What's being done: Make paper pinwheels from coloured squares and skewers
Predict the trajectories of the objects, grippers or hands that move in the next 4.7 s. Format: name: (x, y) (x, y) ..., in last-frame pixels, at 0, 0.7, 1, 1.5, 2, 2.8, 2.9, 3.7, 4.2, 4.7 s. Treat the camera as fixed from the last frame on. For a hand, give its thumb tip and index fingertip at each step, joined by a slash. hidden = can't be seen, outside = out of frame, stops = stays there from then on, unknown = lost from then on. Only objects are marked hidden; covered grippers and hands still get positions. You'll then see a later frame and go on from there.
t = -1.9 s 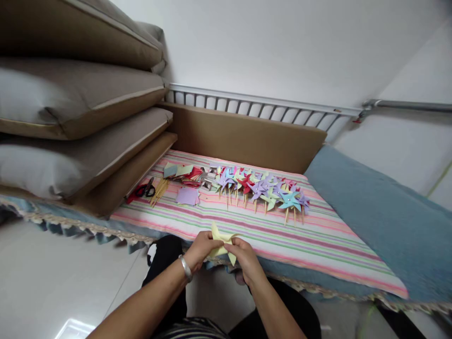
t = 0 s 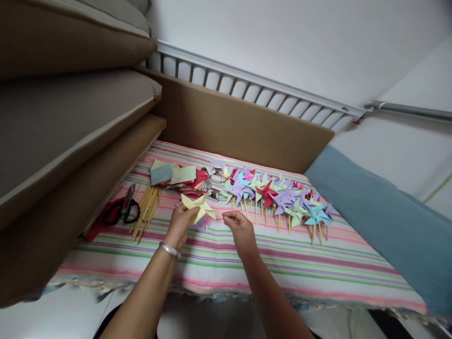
pale yellow paper pinwheel: (200, 207) (211, 216) (211, 216) (213, 217) (213, 220) (212, 220) (211, 220) (173, 198) (129, 189) (135, 188)
left hand: (202, 207)/(200, 204) (217, 217)/(217, 213) (217, 216)/(217, 212) (218, 217)/(218, 214) (220, 221)/(218, 219) (218, 221)/(217, 219) (218, 222)/(217, 219) (175, 199)/(174, 195) (133, 192)/(128, 190) (137, 192)/(133, 190)
right hand: (226, 215)/(222, 214) (218, 221)/(218, 221) (219, 220)/(218, 221) (219, 221)/(218, 221) (218, 221)/(219, 222) (217, 220)/(219, 221) (216, 220)/(219, 221) (202, 211)/(200, 207) (156, 196)/(158, 195) (173, 215)/(174, 209)

